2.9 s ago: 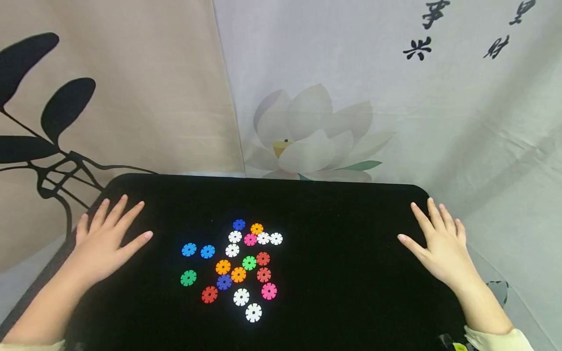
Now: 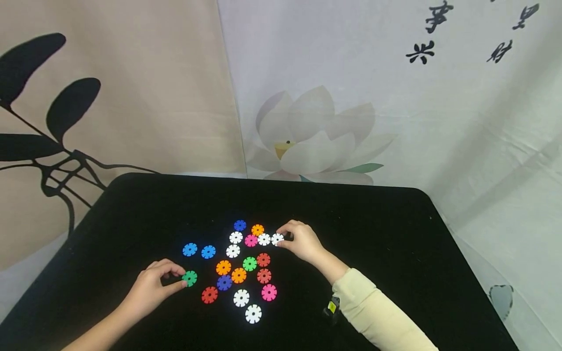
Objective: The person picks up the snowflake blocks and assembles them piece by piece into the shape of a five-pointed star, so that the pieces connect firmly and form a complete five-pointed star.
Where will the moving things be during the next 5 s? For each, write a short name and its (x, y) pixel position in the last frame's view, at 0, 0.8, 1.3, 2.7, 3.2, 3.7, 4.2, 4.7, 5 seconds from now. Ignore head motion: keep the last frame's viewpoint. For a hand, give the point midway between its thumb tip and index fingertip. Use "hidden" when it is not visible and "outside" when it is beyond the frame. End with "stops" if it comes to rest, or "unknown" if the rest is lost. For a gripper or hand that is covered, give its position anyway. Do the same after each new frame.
green snowflake block: (190, 279) (186, 281) (187, 274) (247, 245) (274, 244) (284, 247) stops
white snowflake block: (278, 239) (279, 241) (285, 237) (306, 236) (307, 243) (302, 247) (298, 248) stops
left hand: (183, 278) (180, 280) (180, 272) (238, 242) (264, 240) (276, 244) stops
right hand: (272, 238) (276, 238) (284, 236) (309, 238) (309, 243) (304, 246) (299, 250) stops

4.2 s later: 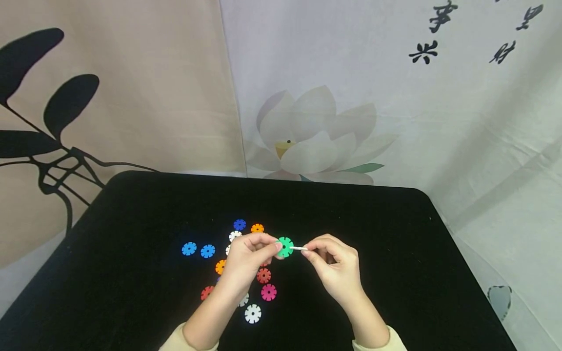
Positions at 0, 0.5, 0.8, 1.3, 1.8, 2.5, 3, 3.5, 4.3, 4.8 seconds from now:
green snowflake block: (284, 247) (284, 248) (283, 250) (284, 249) (284, 250) (288, 247) (291, 254) (302, 243) (309, 237) (311, 237)
white snowflake block: (299, 249) (298, 249) (297, 251) (298, 250) (297, 251) (299, 248) (304, 250) (316, 242) (323, 238) (326, 238)
left hand: (275, 244) (276, 246) (276, 246) (277, 245) (277, 246) (279, 245) (283, 255) (232, 224) (186, 238) (185, 248)
right hand: (299, 250) (298, 250) (297, 251) (296, 250) (297, 250) (299, 249) (302, 249) (312, 243) (320, 240) (322, 239)

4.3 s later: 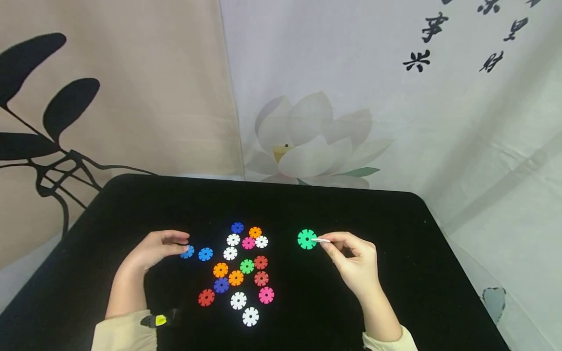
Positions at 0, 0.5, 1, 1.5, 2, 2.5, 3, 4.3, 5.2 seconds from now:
green snowflake block: (306, 239) (309, 239) (311, 236) (316, 229) (317, 226) (315, 223) (314, 224) (290, 241) (289, 244)
white snowflake block: (321, 240) (323, 240) (325, 238) (329, 235) (328, 233) (324, 233) (316, 237) (300, 251) (298, 254)
light blue snowflake block: (187, 252) (187, 251) (184, 252) (186, 249) (201, 227) (237, 226) (263, 239) (282, 250) (282, 253)
left hand: (184, 241) (183, 251) (181, 251) (182, 249) (197, 224) (230, 223) (258, 236) (280, 250) (282, 254)
right hand: (317, 242) (319, 241) (320, 240) (324, 237) (324, 230) (319, 233) (312, 242) (295, 245) (294, 247)

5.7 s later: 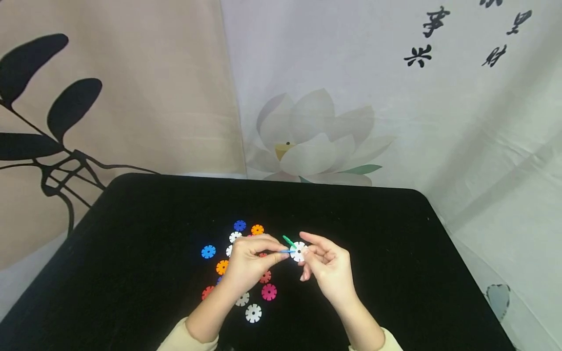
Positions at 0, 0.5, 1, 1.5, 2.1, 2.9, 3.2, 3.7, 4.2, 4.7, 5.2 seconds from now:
green snowflake block: (289, 242) (290, 241) (323, 220) (359, 219) (362, 228) stops
white snowflake block: (299, 252) (297, 253) (326, 231) (359, 228) (360, 237) stops
light blue snowflake block: (286, 252) (285, 250) (315, 225) (352, 221) (355, 229) stops
light blue snowflake block: (208, 252) (208, 252) (208, 252) (208, 252) (209, 252) (207, 254) (205, 249) (208, 228) (221, 226) (241, 231) (258, 242)
pink snowflake block: (270, 292) (270, 292) (270, 292) (270, 292) (270, 292) (270, 292) (270, 292) (270, 292) (269, 292) (268, 291) (278, 266)
left hand: (284, 252) (280, 249) (245, 230) (208, 237) (207, 248) (204, 251) (202, 245) (203, 225) (215, 222) (234, 228) (252, 238)
right hand: (294, 244) (293, 250) (323, 228) (355, 225) (357, 235) (340, 225) (307, 238) (276, 266) (263, 290) (263, 290) (275, 266)

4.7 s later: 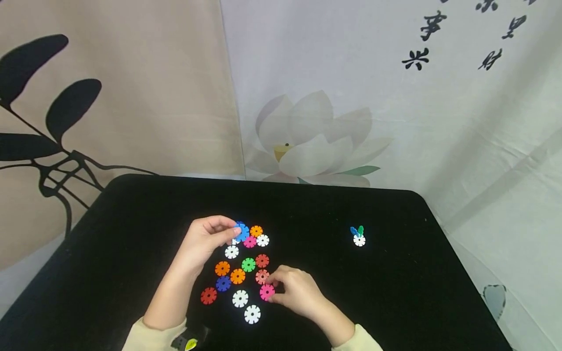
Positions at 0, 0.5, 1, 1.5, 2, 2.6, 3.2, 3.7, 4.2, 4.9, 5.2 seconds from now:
light blue snowflake block: (241, 232) (257, 243) (272, 251) (277, 255) (279, 256) (277, 255) (249, 235) (242, 231) stops
pink snowflake block: (267, 292) (277, 267) (292, 252) (292, 255) (293, 256) (291, 253) (262, 232) (254, 229) stops
left hand: (233, 228) (251, 239) (265, 246) (271, 250) (274, 251) (270, 249) (242, 230) (236, 227) stops
right hand: (261, 291) (274, 267) (291, 252) (290, 255) (289, 256) (291, 253) (266, 269) (259, 275) (257, 274) (258, 278) (260, 279)

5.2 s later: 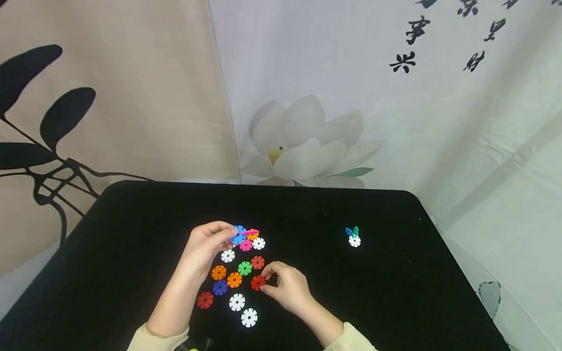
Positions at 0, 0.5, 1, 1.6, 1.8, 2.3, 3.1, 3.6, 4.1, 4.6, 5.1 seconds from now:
light blue snowflake block: (238, 235) (240, 235) (243, 235) (258, 242) (264, 249) (269, 256) (271, 259) (272, 260) (272, 257) (297, 237) (358, 214)
pink snowflake block: (250, 232) (253, 233) (257, 234) (269, 246) (276, 255) (281, 261) (281, 267) (282, 268) (281, 267) (305, 248) (361, 224)
red snowflake block: (258, 283) (258, 283) (273, 261) (290, 246) (289, 247) (286, 251) (283, 257) (283, 259) (284, 258) (309, 241) (367, 220)
left hand: (231, 230) (233, 231) (237, 231) (252, 243) (258, 249) (265, 253) (267, 258) (268, 259) (267, 256) (243, 240) (220, 243)
right hand: (257, 281) (255, 280) (270, 259) (289, 246) (287, 247) (284, 251) (280, 257) (279, 258) (281, 259) (306, 241) (363, 222)

